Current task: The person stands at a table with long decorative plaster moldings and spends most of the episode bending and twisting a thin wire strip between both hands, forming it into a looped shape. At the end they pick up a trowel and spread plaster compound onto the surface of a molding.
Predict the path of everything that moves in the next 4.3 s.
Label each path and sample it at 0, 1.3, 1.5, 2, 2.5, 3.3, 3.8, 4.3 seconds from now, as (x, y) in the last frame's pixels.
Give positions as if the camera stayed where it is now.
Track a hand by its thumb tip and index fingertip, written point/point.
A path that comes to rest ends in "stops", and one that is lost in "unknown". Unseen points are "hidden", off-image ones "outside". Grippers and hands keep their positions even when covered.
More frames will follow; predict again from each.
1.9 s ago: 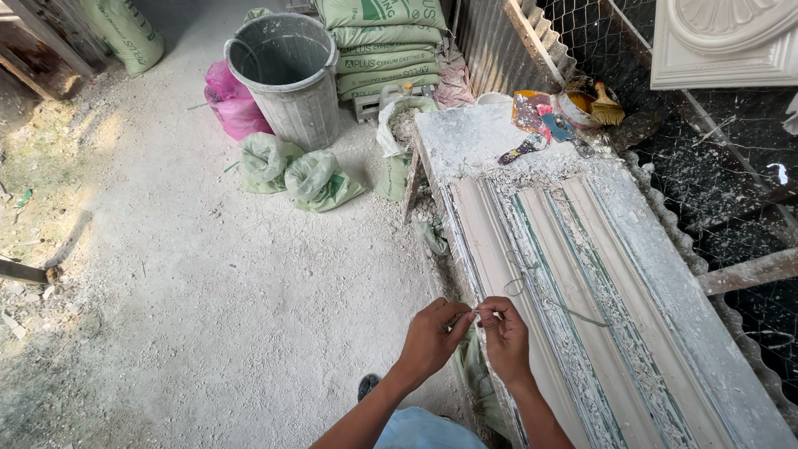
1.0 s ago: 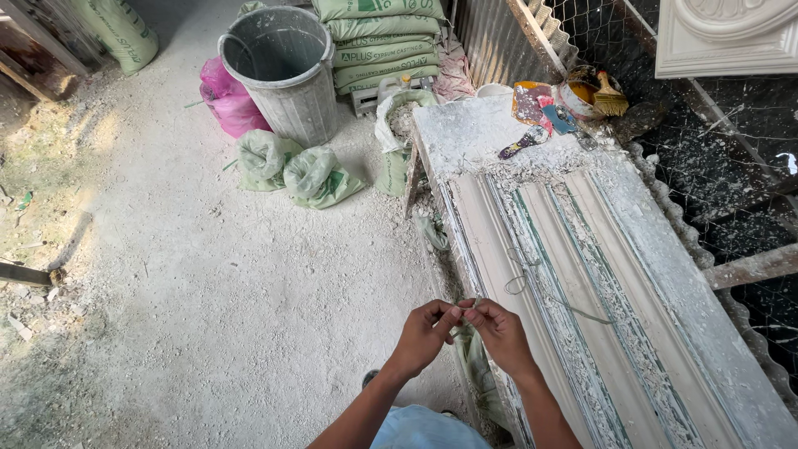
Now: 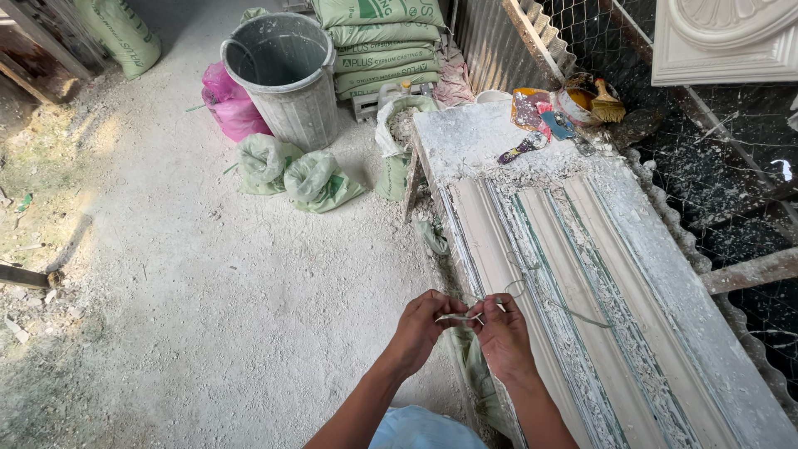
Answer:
thin green wire strip: (464, 317) (474, 313) (478, 315) (440, 312) (469, 313) (481, 318) (532, 337) (539, 348)
left hand: (441, 297)/(448, 305) (472, 327)/(478, 336) (471, 324)/(469, 325) (433, 285)/(425, 286) (440, 307)/(451, 319) (468, 294)/(461, 293) (510, 319)/(498, 316) (511, 351)/(509, 354)
right hand: (492, 305)/(489, 302) (498, 308)/(496, 311) (494, 310)/(496, 312) (453, 331)/(461, 333) (498, 312)/(496, 314) (490, 333)/(494, 336) (545, 343)/(547, 346) (551, 337)/(552, 338)

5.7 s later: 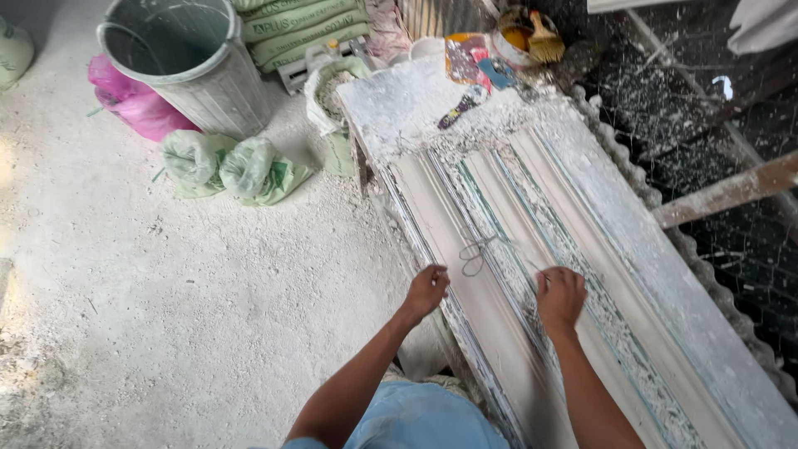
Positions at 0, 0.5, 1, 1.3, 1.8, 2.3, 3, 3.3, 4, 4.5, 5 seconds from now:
thin green wire strip: (539, 271) (438, 277) (454, 291) (462, 262) (432, 260) (429, 245) (429, 278) (429, 306) (435, 258) (439, 261) (441, 254)
left hand: (451, 270)/(451, 263) (429, 245)/(448, 259) (400, 246)/(419, 260) (408, 246)/(425, 251) (415, 254)/(427, 263) (425, 258)/(433, 265) (418, 293)/(439, 274) (416, 316)/(426, 310) (414, 266)/(414, 265) (427, 279)/(427, 278) (432, 286)/(427, 283)
right hand: (538, 271)/(541, 269) (452, 300)/(450, 295) (482, 271)/(484, 290) (464, 267)/(463, 265) (449, 255)/(432, 261) (438, 245)/(417, 245) (436, 284)/(434, 292) (427, 304)/(428, 316) (427, 276)/(416, 258) (437, 263)/(425, 259) (436, 262)/(429, 260)

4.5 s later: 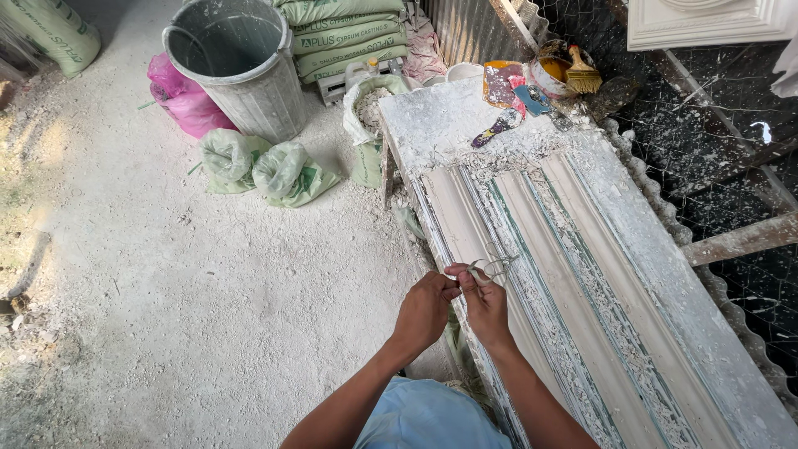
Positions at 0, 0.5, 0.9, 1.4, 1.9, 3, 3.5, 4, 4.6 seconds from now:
thin green wire strip: (466, 273) (469, 267) (486, 309) (470, 318) (463, 282) (446, 280) (435, 261) (432, 262) (443, 260)
left hand: (453, 289)/(453, 289) (459, 296)/(454, 293) (471, 327)/(475, 326) (475, 325)/(482, 324) (463, 281)/(464, 286) (437, 271)/(441, 273) (430, 265)/(432, 261) (427, 267)/(432, 264) (434, 263)/(444, 262)
right hand: (464, 275)/(451, 270) (462, 275)/(455, 272) (474, 319)/(466, 323) (482, 319)/(471, 317) (470, 281)/(472, 280) (447, 276)/(456, 275) (442, 265)/(440, 258) (437, 263)/(433, 257) (445, 266)/(440, 255)

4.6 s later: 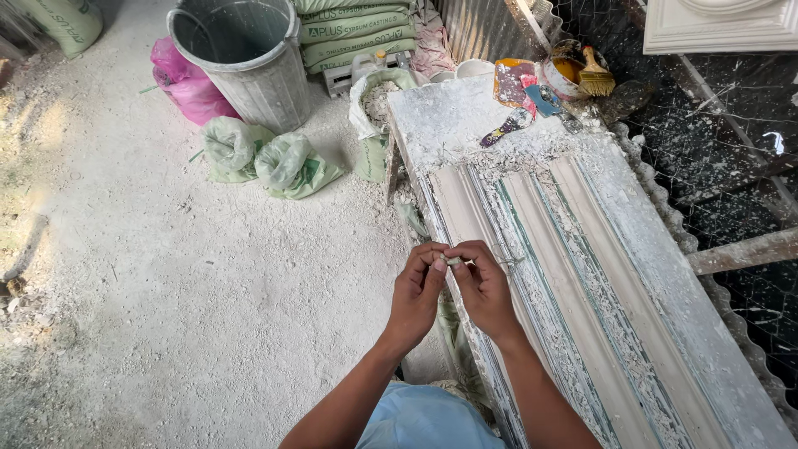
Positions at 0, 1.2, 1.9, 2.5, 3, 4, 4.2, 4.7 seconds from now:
thin green wire strip: (451, 261) (449, 270) (459, 268) (465, 289) (462, 279) (454, 279) (472, 269) (483, 282)
left hand: (442, 263)/(452, 262) (451, 272)/(452, 271) (453, 275)/(454, 275) (450, 292)/(449, 305) (454, 294)/(458, 300) (442, 257)/(448, 255) (445, 264)/(457, 267) (486, 304)/(483, 307)
right hand: (453, 266)/(448, 255) (458, 263)/(458, 264) (472, 260)/(476, 246) (480, 279)/(477, 295) (483, 270)/(473, 278) (471, 300)/(480, 301) (505, 270)/(508, 274) (503, 267)/(504, 272)

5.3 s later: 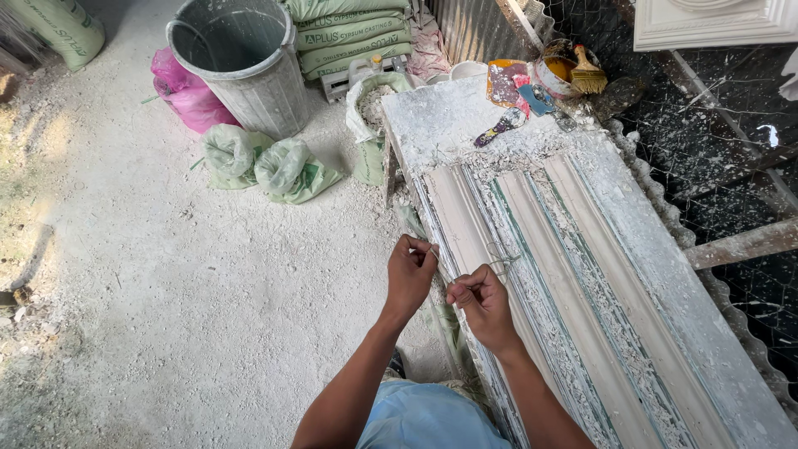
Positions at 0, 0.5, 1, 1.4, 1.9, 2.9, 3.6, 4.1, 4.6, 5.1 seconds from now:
thin green wire strip: (443, 273) (465, 274) (476, 285) (455, 285) (431, 276) (464, 276) (471, 279) (500, 284) (494, 309) (484, 272)
left hand: (435, 247)/(428, 249) (437, 267)/(447, 277) (472, 301)/(468, 305) (451, 270)/(442, 273) (425, 250)/(419, 244) (453, 291)/(454, 294) (447, 270)/(454, 245) (491, 328)/(499, 317) (484, 305)/(484, 300) (489, 270)/(485, 269)
right hand: (456, 287)/(464, 289) (494, 272)/(495, 277) (492, 274)/(494, 276) (474, 279)/(477, 281) (444, 293)/(451, 296) (488, 264)/(486, 270) (494, 269)/(494, 277) (522, 248)/(523, 257) (518, 304)/(516, 310) (527, 335)/(521, 329)

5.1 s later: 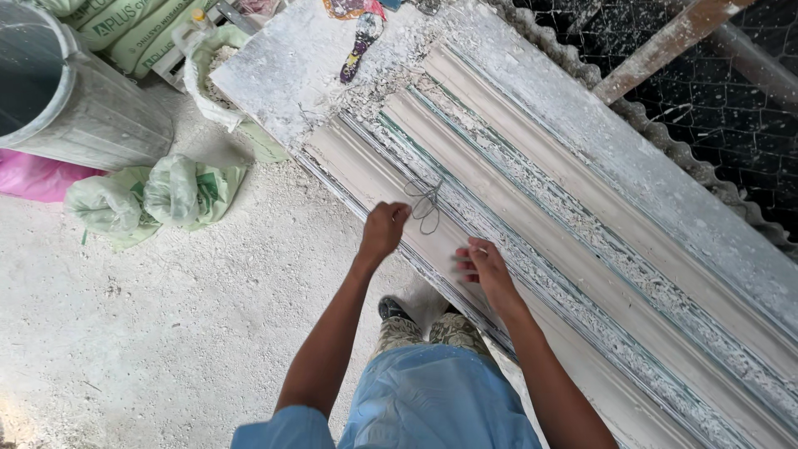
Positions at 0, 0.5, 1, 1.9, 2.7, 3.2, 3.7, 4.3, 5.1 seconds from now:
thin green wire strip: (424, 206) (424, 206) (436, 214) (477, 238) (454, 245) (449, 238) (498, 237) (741, 364) hidden
thin green wire strip: (408, 210) (419, 189) (423, 186) (475, 240) (452, 247) (449, 240) (492, 237) (701, 345) hidden
knotted green wire loop: (429, 221) (429, 221) (433, 231) (476, 242) (453, 247) (449, 238) (498, 237) (743, 365) hidden
left hand: (411, 206)/(408, 205) (421, 178)/(417, 176) (415, 183)/(414, 179) (462, 233)/(460, 226) (439, 248)/(437, 244) (438, 243)/(439, 234) (490, 236)/(494, 229) (724, 339)/(718, 333) outside
right hand: (474, 247)/(468, 242) (451, 251)/(451, 242) (435, 227)/(435, 223) (471, 245)/(465, 232) (451, 247)/(450, 240) (455, 239)/(453, 231) (497, 247)/(502, 247) (684, 352)/(666, 354) unknown

